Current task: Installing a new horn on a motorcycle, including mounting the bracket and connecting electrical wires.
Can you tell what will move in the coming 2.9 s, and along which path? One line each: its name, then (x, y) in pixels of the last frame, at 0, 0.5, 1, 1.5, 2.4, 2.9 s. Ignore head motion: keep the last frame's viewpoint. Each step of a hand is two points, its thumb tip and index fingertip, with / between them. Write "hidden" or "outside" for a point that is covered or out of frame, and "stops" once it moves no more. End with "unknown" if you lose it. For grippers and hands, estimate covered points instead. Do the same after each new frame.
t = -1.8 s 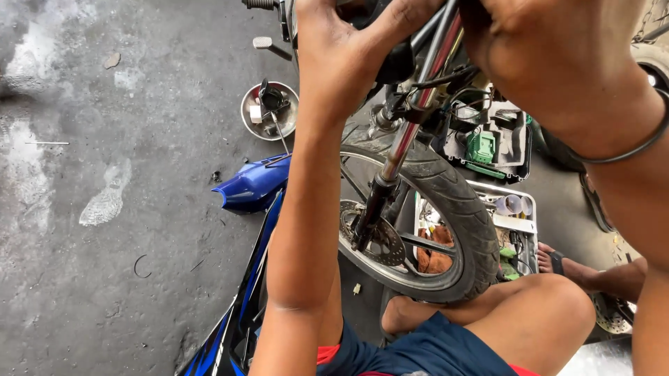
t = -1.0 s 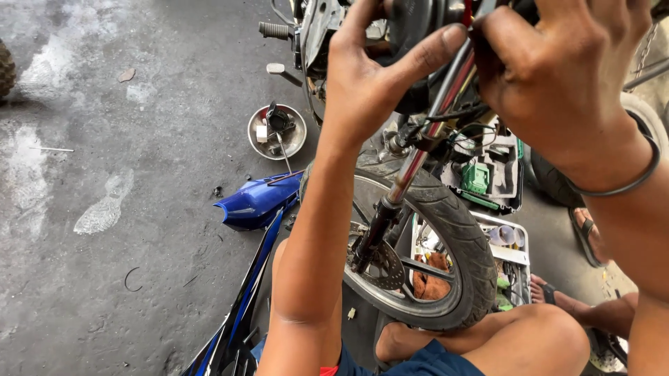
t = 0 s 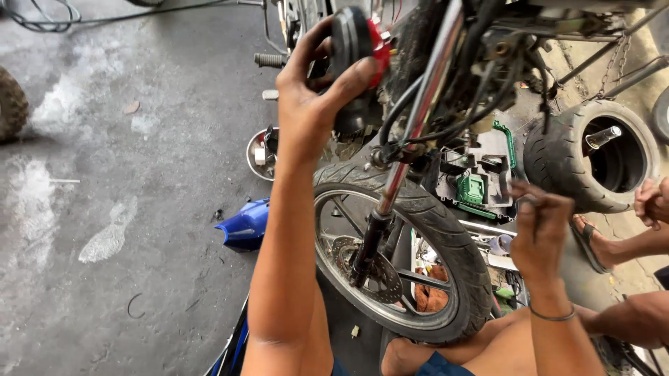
red and black horn: (361, 50) (383, 215) (361, 206) (363, 202) (364, 203) (367, 209)
left hand: (365, 75)/(333, 17) (372, 265)/(409, 187) (356, 251)/(377, 178) (364, 249)/(382, 172) (369, 251)/(386, 175) (367, 259)/(389, 183)
right hand: (525, 204)/(537, 204) (467, 234)/(463, 235) (469, 235)/(465, 237) (472, 236)/(468, 239) stops

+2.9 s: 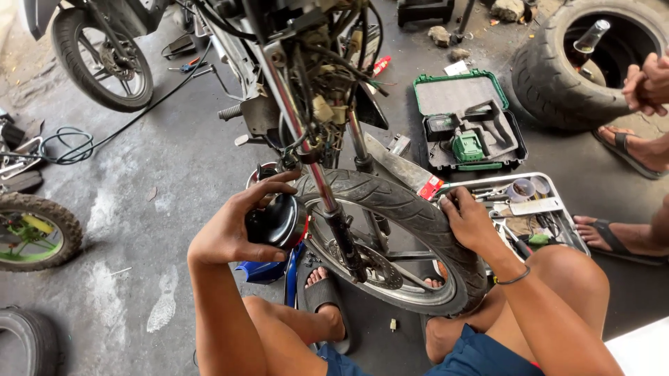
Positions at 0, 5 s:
right hand: (447, 198)/(445, 201) (350, 105)/(358, 50)

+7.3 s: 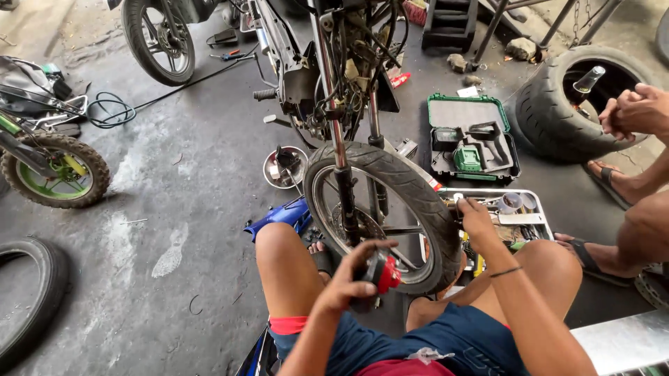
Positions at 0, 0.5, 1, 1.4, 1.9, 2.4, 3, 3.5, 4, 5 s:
red and black horn: (378, 274) (360, 295) (333, 280) (299, 213) (292, 162) (299, 166) (298, 160) (306, 167) (323, 155) (403, 143)
flat metal mounting bracket: (458, 198) (392, 241) (370, 252) (380, 251) (335, 144) (346, 131) (341, 123) hidden hidden (434, 147)
motorcycle front wheel and fork: (382, 219) (354, 226) (347, 229) (347, 229) (347, 229) (347, 229) (347, 229) (347, 229) (347, 229) (331, 227)
left hand: (371, 298)/(391, 247) (362, 313)/(362, 272) (338, 300)/(329, 256) (291, 225)/(298, 186) (265, 163)/(297, 147) (287, 181)/(302, 148) (269, 164)/(295, 142) (279, 172)/(310, 146) (340, 180)/(302, 134) (330, 247)/(293, 214)
right hand: (460, 201)/(456, 204) (396, 241)/(395, 253) (374, 254)/(372, 261) (386, 252)/(383, 261) (344, 142)/(344, 160) (352, 133)/(342, 140) (341, 134)/(335, 133) (348, 121)/(350, 137) (349, 128)/(335, 144) (426, 148)/(407, 136)

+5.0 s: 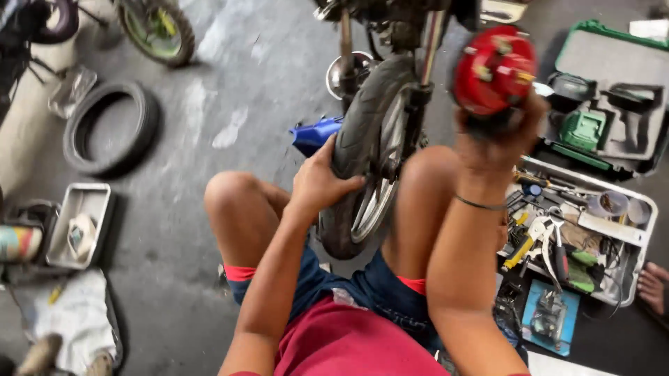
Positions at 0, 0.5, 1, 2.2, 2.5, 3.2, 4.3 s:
red and black horn: (494, 73) (544, 126) (504, 138) (424, 55) (352, 86) (365, 50) (339, 101)
flat metal mounting bracket: (540, 90) (608, 137) (588, 146) (523, 0) (417, 32) (442, 11) (366, 17)
motorcycle front wheel and fork: (371, 157) (371, 143) (366, 154) (366, 167) (377, 135) stops
left hand: (359, 179)/(332, 131) (361, 172)/(326, 133) (330, 165)/(306, 113) (329, 168)/(301, 114) (377, 156)/(312, 53) (388, 96)/outside (369, 26)/(376, 8)
right hand: (526, 88)/(506, 62) (586, 145)/(569, 115) (553, 144)/(545, 128) (455, 45)/(486, 38) (388, 57)/(392, 63) (413, 34)/(412, 35) (362, 122)/(357, 12)

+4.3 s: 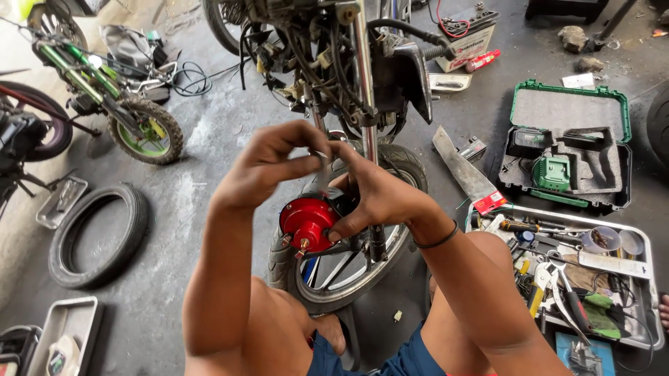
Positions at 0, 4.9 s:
red and black horn: (310, 225) (444, 32)
right hand: (334, 242)/(316, 147) (416, 80)/(470, 0)

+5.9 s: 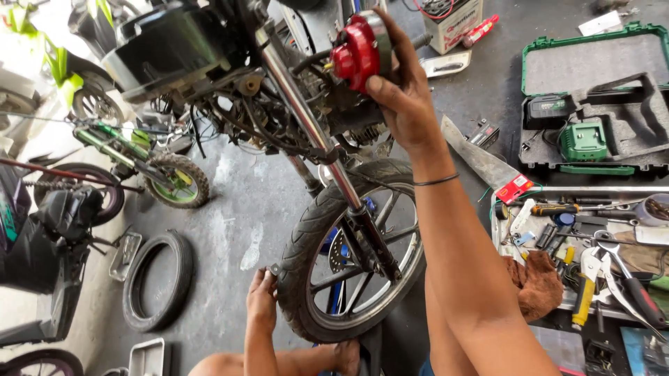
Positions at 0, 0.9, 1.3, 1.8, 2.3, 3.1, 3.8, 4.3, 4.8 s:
red and black horn: (361, 54) (360, 50) (361, 65) (353, 100) (338, 110) (293, 65) (288, 59) (284, 54) (654, 246)
flat metal mounting bracket: (275, 272) (326, 307) hidden hidden hidden (290, 271) (303, 271) (302, 268) (298, 288)
motorcycle front wheel and fork: (355, 251) (371, 264) (361, 256) (362, 259) (362, 266) (358, 257) stops
left hand: (268, 271)/(276, 268) (314, 314)/(322, 310) (337, 308)/(345, 308) (315, 299)/(320, 298) (308, 298)/(310, 294) (275, 276)/(278, 271) (289, 282)/(290, 272) (291, 280)/(291, 269) (288, 297)/(288, 289)
right hand: (366, 89)/(381, 12) (367, 81)/(374, 21) (367, 98)/(377, 21) (384, 105)/(359, 38) (365, 140)/(355, 57) (302, 109)/(269, 19) (301, 106)/(266, 14) (295, 103)/(263, 5) outside

